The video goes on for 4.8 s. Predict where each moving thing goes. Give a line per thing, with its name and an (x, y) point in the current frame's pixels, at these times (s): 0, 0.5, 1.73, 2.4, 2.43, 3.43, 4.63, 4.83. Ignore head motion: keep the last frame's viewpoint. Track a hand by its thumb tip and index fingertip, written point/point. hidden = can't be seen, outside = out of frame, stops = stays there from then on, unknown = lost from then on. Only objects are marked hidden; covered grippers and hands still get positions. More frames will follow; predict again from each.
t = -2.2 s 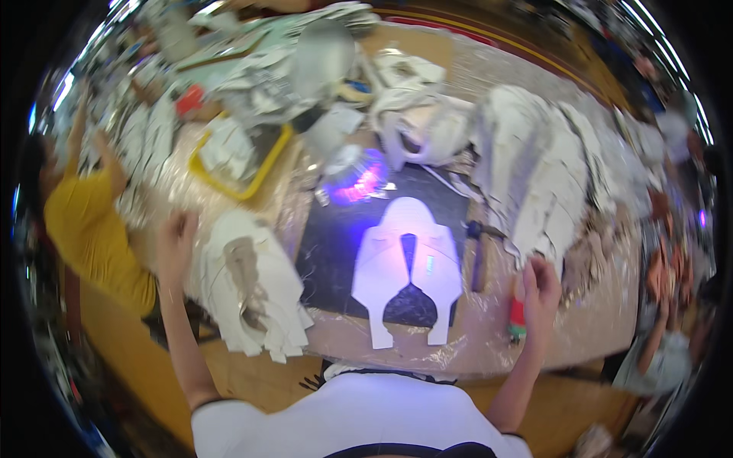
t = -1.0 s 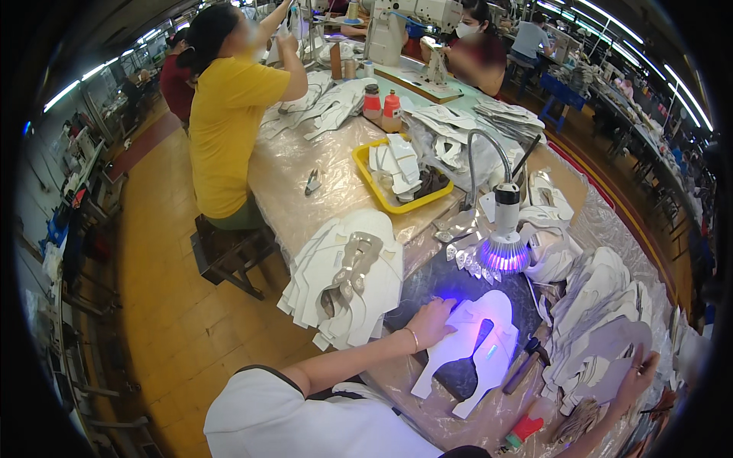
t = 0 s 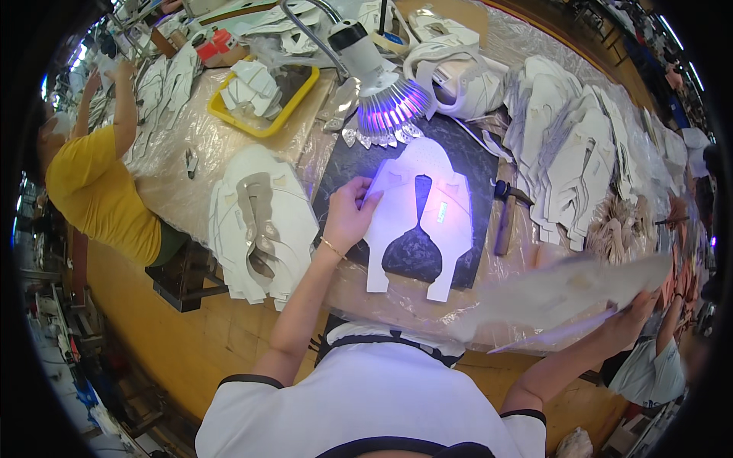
white shoe upper: (567, 298) (548, 146) stops
glue bottle with red band and green cap: (542, 283) (542, 283) (490, 155) (506, 164) (506, 164) (495, 175) (486, 174) (481, 178)
left hand: (379, 194)/(376, 188) (384, 208)/(376, 195) (395, 223)/(395, 197) (392, 223)/(393, 197) (391, 222)/(393, 197) (384, 220)/(387, 197) stops
right hand: (638, 285)/(659, 271) (585, 221)/(611, 210) (507, 159)/(491, 155) (522, 166)/(508, 162) (520, 167)/(507, 163) (480, 178)/(493, 174) (452, 179)/(505, 168) (456, 184)/(494, 173)

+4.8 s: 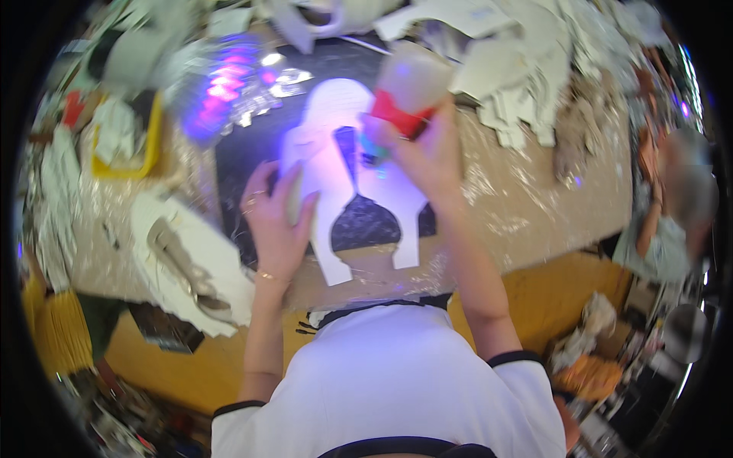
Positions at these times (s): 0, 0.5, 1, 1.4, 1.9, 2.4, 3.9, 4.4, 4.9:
glue bottle with red band and green cap: (401, 103) (435, 87) (412, 101) (411, 133) (439, 111) (413, 142) (370, 86) (396, 147) (477, 137)
left hand: (311, 196)/(296, 166) (322, 194)/(305, 164) (323, 194)/(306, 163) (324, 193)/(308, 162) (325, 193)/(308, 161) (324, 193)/(308, 163) (326, 193)/(308, 162) (329, 194)/(310, 162) (164, 123)/(151, 108)
right hand: (371, 122)/(419, 88) (409, 93)/(435, 78) (368, 129)/(422, 80) (369, 163)/(410, 116) (411, 119)/(436, 96) (371, 170)/(402, 130) (332, 119)/(367, 67) (363, 184)/(380, 141) (493, 151)/(471, 128)

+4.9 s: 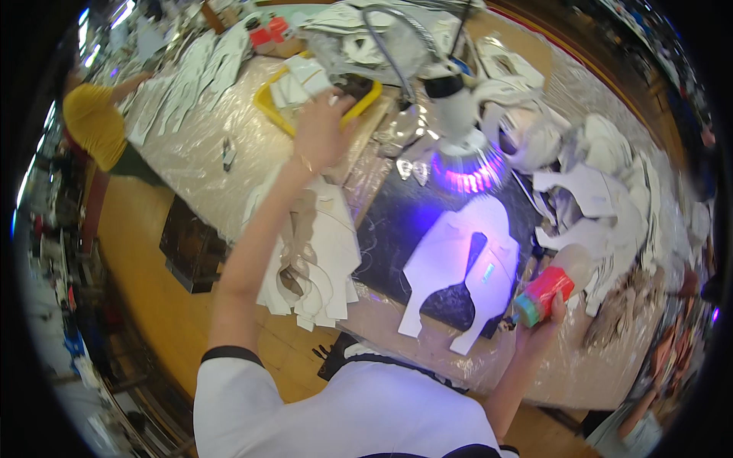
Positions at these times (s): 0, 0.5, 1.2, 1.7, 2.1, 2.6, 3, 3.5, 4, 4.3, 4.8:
glue bottle with red band and green cap: (552, 285) (605, 378) (591, 429) (602, 413) (596, 422) (600, 380) (595, 316) (600, 325) (557, 250) (533, 229) (514, 224)
dark brown rag: (353, 88) (248, 37) (539, 351) (513, 380) (537, 394) (542, 370) (522, 366) (538, 360) stops
left hand: (355, 125)/(352, 104) (231, 60)/(231, 52) (524, 368)/(544, 357) (496, 393)/(511, 387) (520, 401)/(537, 398) (513, 404)/(543, 388) (502, 404)/(518, 398) (508, 402)/(534, 387) (443, 280)/(447, 256) (436, 263)/(440, 234) (439, 263)/(444, 236)
right hand: (559, 298)/(551, 277) (616, 390)/(611, 354) (594, 443)/(603, 406) (605, 430)/(612, 389) (598, 437)/(606, 398) (609, 393)/(604, 354) (613, 331)/(588, 290) (608, 340)/(601, 312) (573, 250)/(551, 241) (519, 225)/(532, 221) (478, 231)/(517, 210)

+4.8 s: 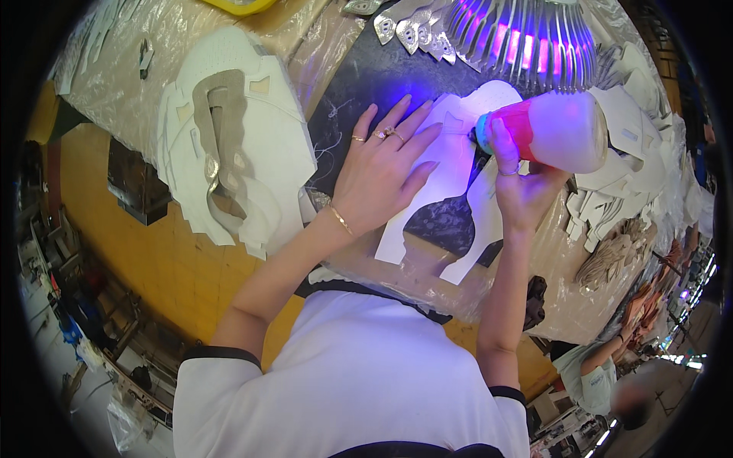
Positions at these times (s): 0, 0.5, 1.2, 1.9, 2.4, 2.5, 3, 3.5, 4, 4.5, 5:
glue bottle with red band and green cap: (541, 132) (546, 127) (536, 138) (529, 172) (528, 196) (561, 184) (560, 142) (548, 132) (566, 145) (561, 141) (568, 141)
left hand: (430, 166)/(439, 129) (432, 165)/(439, 131) (433, 164)/(440, 129) (433, 164)/(439, 128) (428, 165)/(435, 128) (426, 166)/(433, 129) (415, 169)/(424, 132) stops
right hand: (490, 130)/(545, 114) (503, 119)/(550, 108) (490, 136)/(531, 117) (480, 171)/(514, 151) (513, 193)/(532, 175) (550, 179)/(565, 167) (518, 128)/(542, 126) (512, 127)/(544, 122) (519, 128)/(554, 129) (511, 123)/(535, 123) (532, 134)/(565, 131)

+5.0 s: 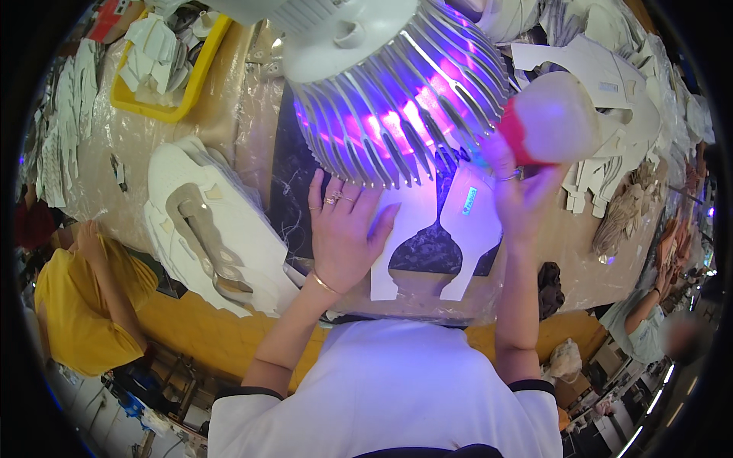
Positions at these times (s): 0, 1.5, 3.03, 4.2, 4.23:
glue bottle with red band and green cap: (535, 127) (529, 105) (574, 208) (553, 258) (553, 258)
left hand: (388, 208)/(384, 171) (388, 203)/(382, 165) (400, 191)/(395, 151) (395, 206)/(387, 162) (396, 210)/(388, 163)
right hand: (490, 135)/(530, 115) (483, 111)/(536, 90) (571, 214)/(589, 187) (557, 256)/(585, 230) (560, 256)/(587, 230)

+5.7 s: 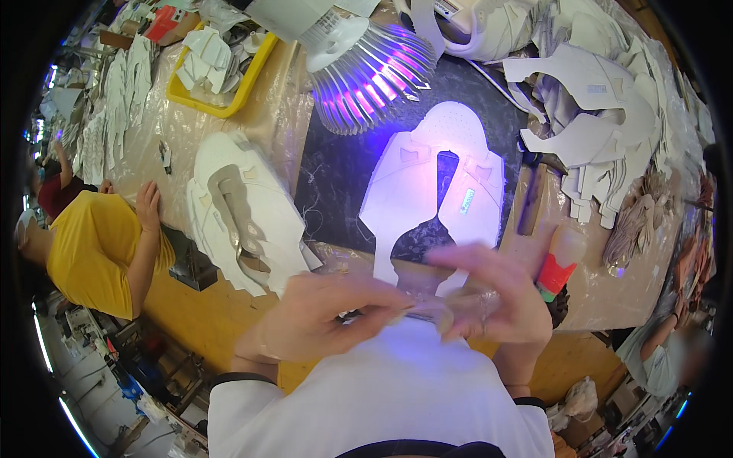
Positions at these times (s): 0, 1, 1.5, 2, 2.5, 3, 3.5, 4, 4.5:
silver U-shaped eyelet trim: (441, 311) (439, 247) (442, 180) (465, 282) (444, 188) (451, 188) (449, 184) (444, 180) (444, 178)
left hand: (376, 310)/(395, 297) (417, 248)/(421, 240) (428, 173)/(431, 161) (419, 301)/(429, 292) (414, 191)/(422, 176) (436, 172)/(437, 161) (436, 168)/(439, 152) (419, 173)/(422, 163) (417, 173)/(423, 162)
right hand: (445, 326)/(449, 248) (462, 238)/(462, 226) (467, 167)/(474, 158) (497, 272)/(494, 256) (473, 174)/(477, 166) (474, 155)/(480, 155) (472, 155)/(480, 153) (463, 162)/(471, 155) (467, 166)/(468, 155)

